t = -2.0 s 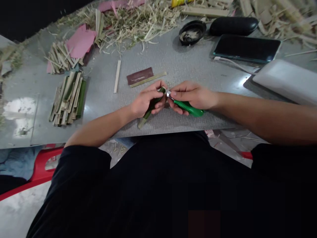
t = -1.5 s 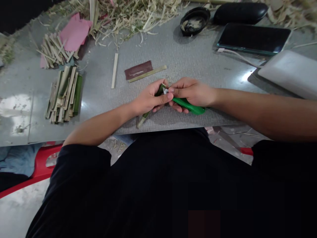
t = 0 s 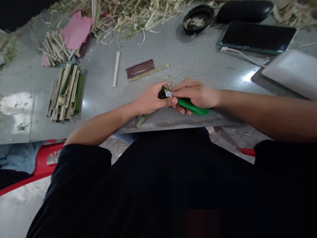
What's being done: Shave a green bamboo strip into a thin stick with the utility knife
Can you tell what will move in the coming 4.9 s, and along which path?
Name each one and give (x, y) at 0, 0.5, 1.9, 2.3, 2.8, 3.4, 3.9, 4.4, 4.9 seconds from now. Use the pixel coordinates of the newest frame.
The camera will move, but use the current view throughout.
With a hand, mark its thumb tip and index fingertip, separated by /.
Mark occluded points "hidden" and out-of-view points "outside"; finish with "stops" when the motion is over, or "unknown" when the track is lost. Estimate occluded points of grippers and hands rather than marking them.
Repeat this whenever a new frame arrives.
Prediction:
left hand: (181, 104)/(164, 96) (177, 102)/(161, 97) (177, 103)/(162, 99) (179, 101)/(163, 97) (179, 101)/(164, 97) (178, 97)/(164, 98) (179, 102)/(163, 96) (178, 94)/(164, 91) (178, 103)/(166, 92)
right hand: (162, 97)/(175, 105) (158, 95)/(175, 104) (157, 95)/(178, 104) (158, 96)/(171, 103) (159, 94)/(178, 103) (159, 94)/(174, 102) (159, 97)/(173, 103) (159, 86)/(176, 99) (160, 94)/(171, 104)

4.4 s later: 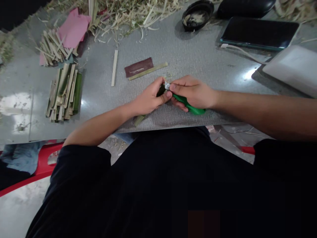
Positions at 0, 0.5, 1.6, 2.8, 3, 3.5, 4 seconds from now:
left hand: (177, 93)/(163, 90) (177, 102)/(165, 91) (174, 99)/(161, 95) (179, 91)/(162, 100) (179, 102)/(161, 97) (181, 95)/(161, 99) (178, 99)/(162, 94)
right hand: (158, 84)/(175, 98) (159, 93)/(170, 103) (155, 92)/(171, 103) (155, 87)/(171, 101) (155, 93)/(173, 105) stops

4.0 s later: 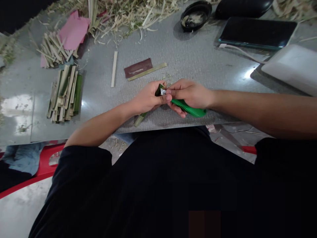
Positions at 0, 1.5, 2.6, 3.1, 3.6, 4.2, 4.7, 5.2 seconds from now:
left hand: (177, 99)/(161, 94) (177, 95)/(162, 97) (177, 101)/(160, 97) (180, 97)/(162, 95) (179, 97)/(160, 93) (175, 97)/(162, 91) (176, 101)/(161, 93) (178, 90)/(160, 93)
right hand: (153, 92)/(172, 103) (154, 88)/(171, 101) (155, 94)/(171, 104) (155, 88)/(172, 98) (156, 96)/(171, 103) (157, 95)/(171, 102) (154, 95)/(172, 103) (154, 84)/(170, 99)

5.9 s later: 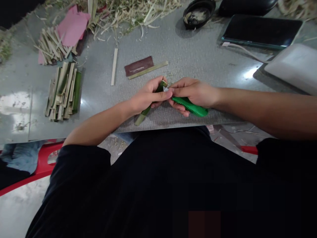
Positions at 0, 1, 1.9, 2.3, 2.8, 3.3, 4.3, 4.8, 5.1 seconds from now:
left hand: (178, 96)/(162, 89) (170, 99)/(164, 99) (183, 90)/(161, 103) (184, 90)/(160, 102) (184, 88)/(160, 101) (183, 90)/(159, 102) (183, 91)/(161, 101) (178, 86)/(158, 100) (179, 90)/(156, 101)
right hand: (159, 89)/(172, 101) (159, 88)/(172, 103) (154, 87)/(172, 101) (156, 78)/(174, 100) (154, 81)/(172, 99) (155, 85)/(175, 102) (156, 85)/(173, 99) (156, 79)/(173, 98) (154, 85)/(174, 101)

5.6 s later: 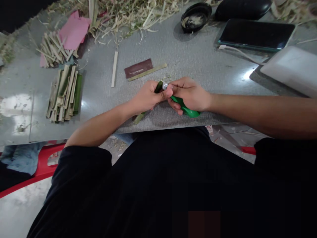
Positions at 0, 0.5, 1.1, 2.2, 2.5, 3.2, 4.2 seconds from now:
left hand: (179, 89)/(156, 102) (177, 86)/(156, 101) (173, 81)/(154, 101) (176, 89)/(160, 98) (175, 88)/(158, 99) (176, 83)/(159, 99) (179, 89)/(163, 98)
right hand: (155, 81)/(172, 99) (154, 79)/(170, 97) (154, 76)/(171, 96) (153, 83)/(173, 99) (152, 80)/(171, 97) (154, 80)/(171, 96) (158, 91)/(173, 98)

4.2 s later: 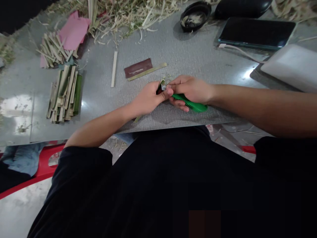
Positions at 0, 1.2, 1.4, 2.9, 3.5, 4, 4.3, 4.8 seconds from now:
right hand: (158, 91)/(172, 98) (155, 81)/(171, 95) (152, 86)/(174, 99) (155, 88)/(172, 99) (154, 81)/(171, 95) (154, 87)/(172, 98) (155, 82)/(173, 95) (152, 82)/(172, 99)

